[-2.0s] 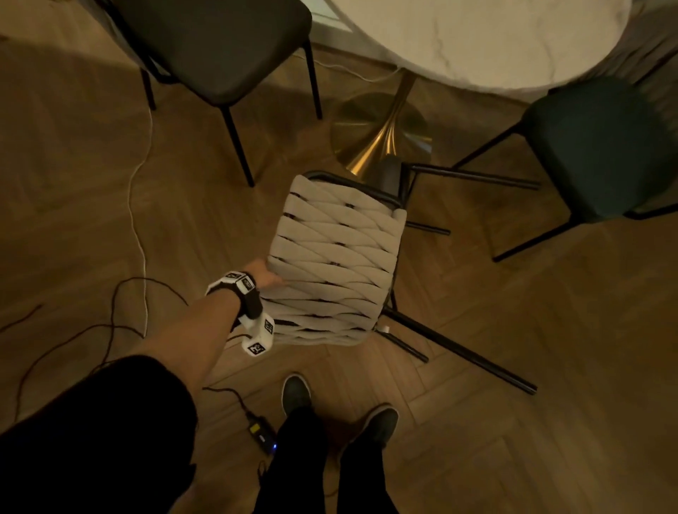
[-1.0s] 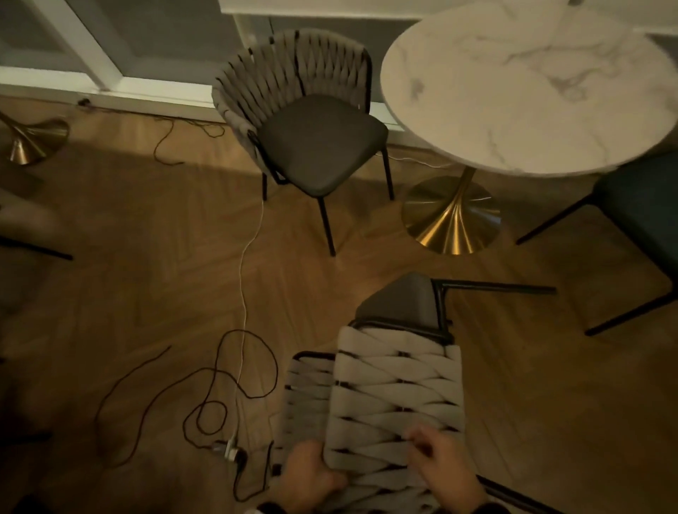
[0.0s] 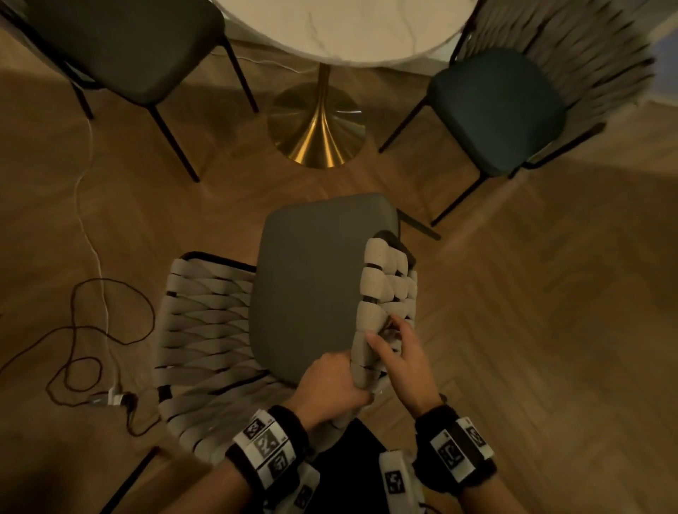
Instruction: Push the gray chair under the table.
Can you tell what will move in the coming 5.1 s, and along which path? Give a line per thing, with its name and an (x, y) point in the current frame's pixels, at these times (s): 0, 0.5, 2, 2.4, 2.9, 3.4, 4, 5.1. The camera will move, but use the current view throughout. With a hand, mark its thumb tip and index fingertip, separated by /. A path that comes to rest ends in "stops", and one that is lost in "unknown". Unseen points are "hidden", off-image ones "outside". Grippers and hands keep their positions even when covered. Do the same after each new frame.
gray chair with woven back: (302, 313) (345, 322) (345, 337) (332, 318) (331, 282) (328, 258) (334, 257) (316, 269)
left hand: (376, 397)/(366, 379) (433, 393)/(420, 379) (199, 356)/(188, 344) (206, 343)/(187, 338) (210, 295)/(205, 292) (205, 273)/(196, 269) (211, 273)/(201, 268) (222, 305)/(211, 301)
right hand: (369, 335)/(382, 312) (424, 341)/(442, 319) (464, 348)/(476, 337) (449, 327)/(462, 321) (450, 295)/(458, 299) (438, 273)/(444, 279) (443, 270)/(447, 277) (413, 329)/(421, 340)

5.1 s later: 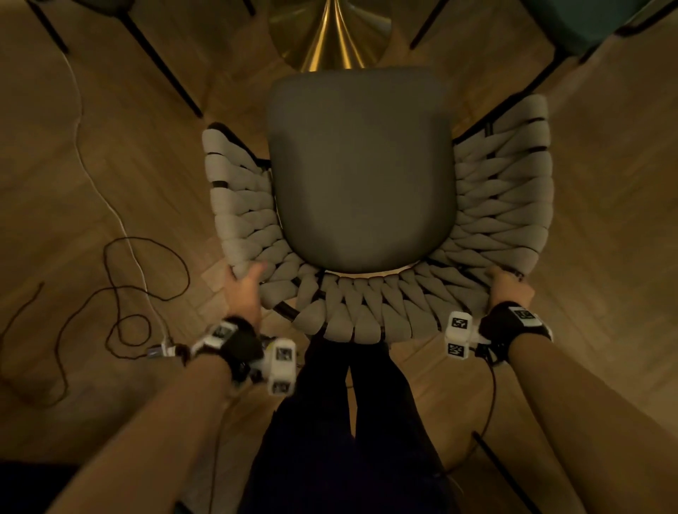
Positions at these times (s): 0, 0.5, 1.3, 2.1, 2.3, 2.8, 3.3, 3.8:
gray chair with woven back: (369, 207) (359, 206) (350, 180) (348, 141) (350, 121) (351, 91) (335, 105) (332, 93)
left hand: (265, 259)/(250, 256) (275, 294)/(270, 288) (329, 297)/(325, 262) (325, 254)/(324, 234) (325, 224)/(319, 212) (326, 178)/(322, 162) (305, 194)/(304, 179) (295, 161)/(295, 146)
right hand: (493, 268)/(500, 281) (443, 298)/(458, 307) (371, 311)/(384, 275) (360, 253)/(364, 242) (360, 223)/(365, 217) (360, 177)/(367, 177) (340, 195)/(348, 196) (360, 160)/(358, 151)

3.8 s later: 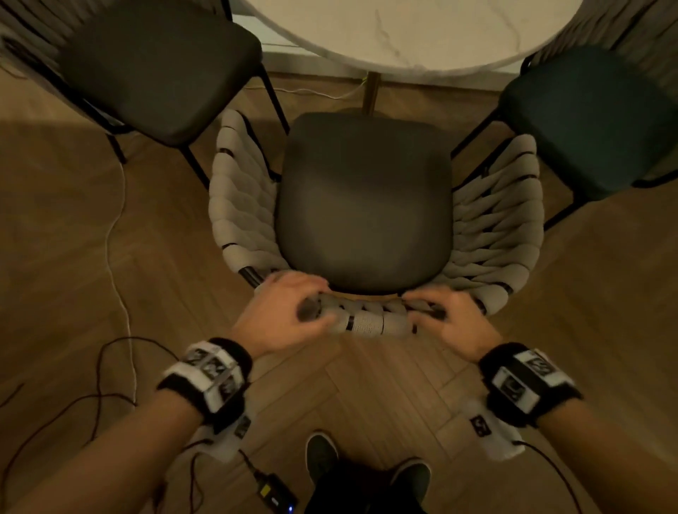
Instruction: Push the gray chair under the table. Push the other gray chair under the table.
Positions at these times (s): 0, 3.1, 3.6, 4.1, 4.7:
gray chair with woven back: (369, 223) (284, 132) stops
gray chair with woven back: (138, 64) (138, 64) (138, 64) (148, 44) (173, 44)

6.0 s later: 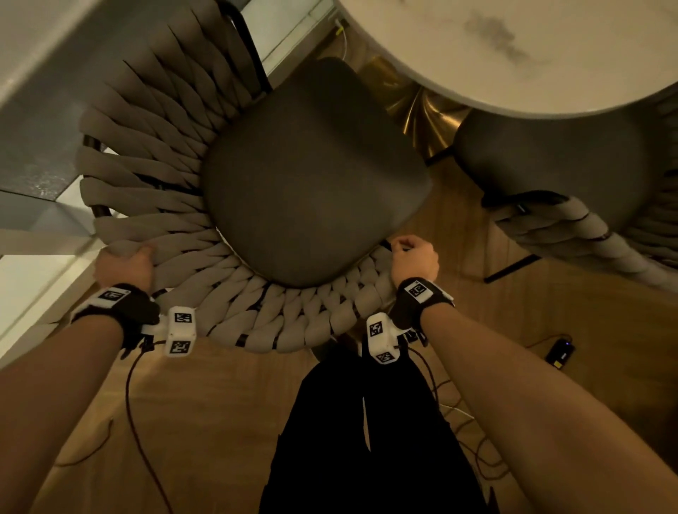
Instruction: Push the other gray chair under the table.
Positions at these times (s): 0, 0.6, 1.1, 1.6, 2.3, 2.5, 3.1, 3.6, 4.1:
gray chair with woven back: (275, 180) (270, 160) (272, 154) (268, 177) (264, 188) (264, 187) (260, 195) (263, 206) (268, 189)
left hand: (151, 242)/(126, 250) (147, 217)/(127, 222) (152, 212)/(134, 222) (146, 220)/(129, 222) (148, 236)/(144, 235) (150, 235)/(135, 238) (271, 319)/(266, 286) (248, 305)/(249, 276) (146, 230)/(97, 190)
right hand: (399, 242)/(392, 241) (400, 206)/(394, 206) (405, 196)/(398, 196) (395, 194)/(390, 196) (329, 261)/(351, 272) (330, 264)/(352, 273) (310, 304)/(311, 289) (317, 305)/(317, 284) (396, 214)/(395, 206)

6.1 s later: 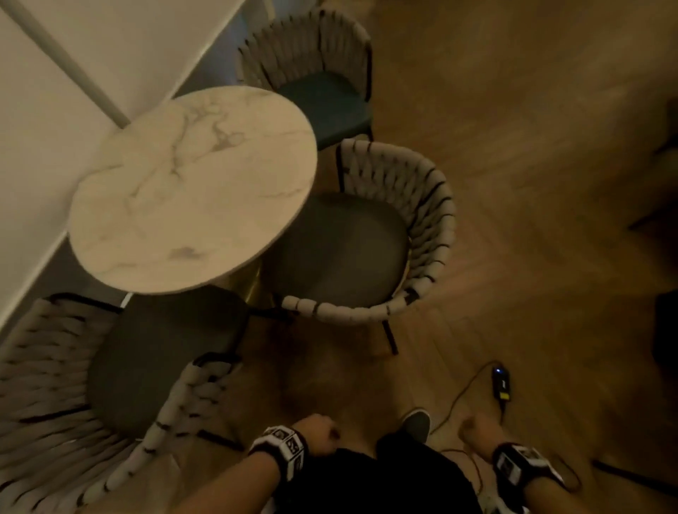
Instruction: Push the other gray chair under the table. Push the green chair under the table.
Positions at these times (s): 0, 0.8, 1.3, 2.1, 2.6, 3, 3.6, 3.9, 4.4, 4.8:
green-seated chair with woven back: (318, 85) (318, 85) (318, 85) (318, 85) (318, 85) (318, 85) (304, 76) (297, 72) (286, 85) (289, 75)
left hand: (333, 445)/(336, 440) (451, 176)/(443, 165) (445, 121)/(450, 119) (403, 28)/(405, 26) (360, 14)/(362, 11) (355, 26)/(356, 23) unknown
right hand: (447, 371)/(454, 383) (603, 255)/(602, 260) (575, 138)/(578, 145) outside/(459, 3) outside outside (321, 1)/(321, 6) (306, 11)/(307, 15) (286, 36)/(288, 43) (291, 31)/(293, 41)

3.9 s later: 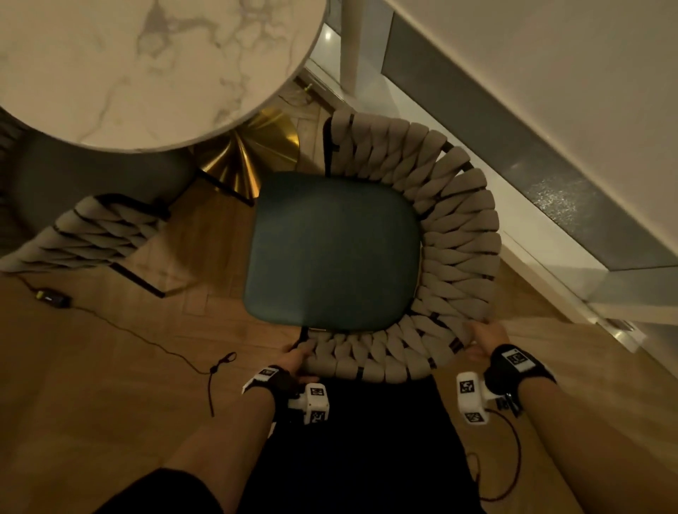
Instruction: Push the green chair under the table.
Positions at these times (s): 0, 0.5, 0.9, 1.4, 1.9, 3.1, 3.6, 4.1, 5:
green-seated chair with woven back: (366, 249) (355, 222) (369, 234) (388, 262) (382, 245) (360, 223) (359, 221) (347, 198) (341, 195)
left hand: (319, 350)/(314, 346) (265, 304)/(264, 306) (283, 317)/(247, 314) (330, 353)/(318, 360) (311, 321)/(299, 330) (322, 320)/(321, 323) (318, 308)/(310, 307) (298, 282)/(288, 283) (294, 271)/(287, 277)
right hand: (464, 323)/(469, 325) (438, 260)/(448, 268) (454, 278)/(468, 287) (481, 308)/(485, 310) (473, 282)/(484, 288) (477, 248)/(510, 259) (467, 198)/(481, 198) unknown

